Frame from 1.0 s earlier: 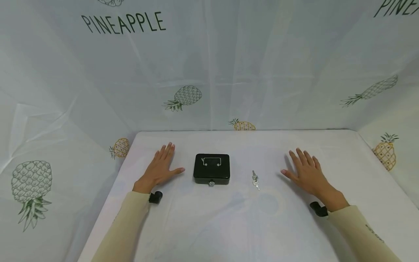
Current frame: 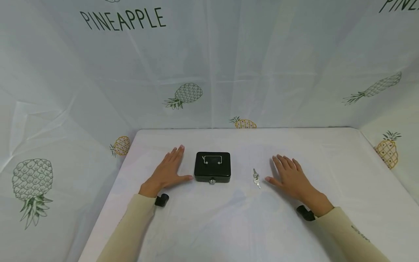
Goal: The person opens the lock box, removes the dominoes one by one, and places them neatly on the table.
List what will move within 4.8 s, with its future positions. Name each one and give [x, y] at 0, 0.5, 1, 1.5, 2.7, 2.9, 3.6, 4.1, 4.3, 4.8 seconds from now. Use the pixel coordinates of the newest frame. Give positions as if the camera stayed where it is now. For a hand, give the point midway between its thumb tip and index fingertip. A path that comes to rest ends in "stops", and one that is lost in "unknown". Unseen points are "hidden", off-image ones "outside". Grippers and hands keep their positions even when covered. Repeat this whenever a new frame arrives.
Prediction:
small silver keys on a ring: [256, 178] [256, 178] [256, 178] [256, 178] [252, 174] [252, 174] [250, 174] [247, 174] [246, 175] [242, 175]
left hand: [187, 163] [191, 165] [196, 166] [199, 166] [202, 167] stops
right hand: [273, 170] [268, 174] [264, 176] [262, 179] [257, 182] [257, 182] [254, 180] [252, 180] [251, 181] [246, 181]

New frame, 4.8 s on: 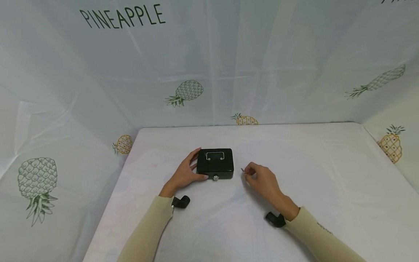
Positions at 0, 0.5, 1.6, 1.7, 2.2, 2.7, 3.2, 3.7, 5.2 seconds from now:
small silver keys on a ring: [244, 172] [233, 179] [220, 178] [220, 178] [217, 176] [217, 177] [218, 179] [218, 182] [215, 187]
right hand: [248, 178] [236, 184] [224, 183] [223, 183] [222, 183] [217, 180] [218, 182] [218, 182] [230, 171]

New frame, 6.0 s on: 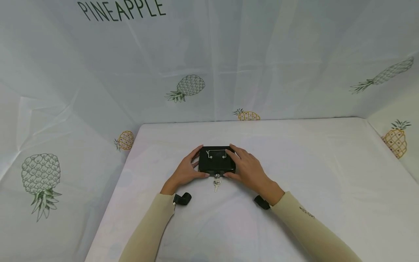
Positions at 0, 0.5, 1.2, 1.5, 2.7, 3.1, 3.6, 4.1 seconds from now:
right hand: [227, 164] [226, 164] [227, 165] [227, 164] [228, 161] [228, 159] [228, 157] [228, 155]

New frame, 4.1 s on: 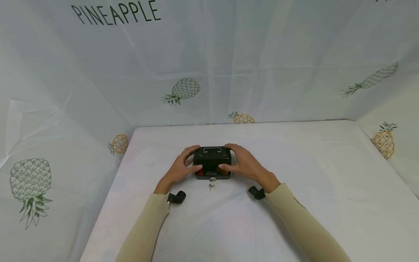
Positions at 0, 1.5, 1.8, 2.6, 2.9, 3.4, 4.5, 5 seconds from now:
left hand: [201, 157] [198, 152] [198, 150] [196, 146] [196, 146] [195, 146] [196, 149] [199, 155]
right hand: [223, 158] [224, 152] [225, 149] [228, 144] [229, 143] [229, 142] [230, 140] [229, 146]

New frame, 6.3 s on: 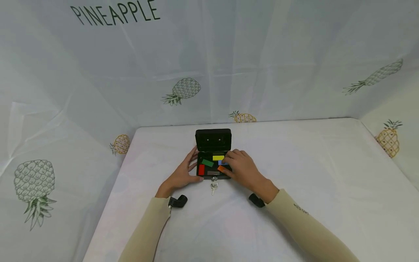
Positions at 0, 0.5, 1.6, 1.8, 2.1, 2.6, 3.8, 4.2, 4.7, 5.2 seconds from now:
orange domino: [223, 170] [221, 168] [220, 168] [219, 168] [219, 166] [227, 163] [253, 153] [256, 152] stops
right hand: [224, 170] [223, 171] [222, 171] [221, 171] [221, 168] [230, 164] [258, 155] stops

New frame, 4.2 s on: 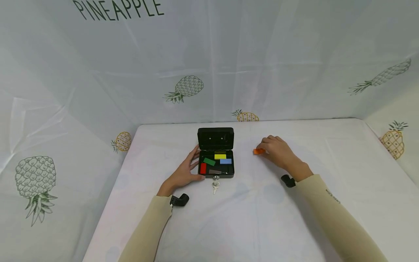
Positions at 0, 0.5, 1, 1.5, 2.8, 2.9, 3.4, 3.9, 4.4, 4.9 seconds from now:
light blue domino: [226, 162] [226, 162] [226, 162] [226, 162] [223, 162] [223, 162] [222, 164] [220, 165] [226, 159] [251, 156]
right hand: [263, 153] [263, 153] [261, 153] [244, 159] [225, 165] [226, 164] [225, 166] [223, 166] [229, 161] [253, 159]

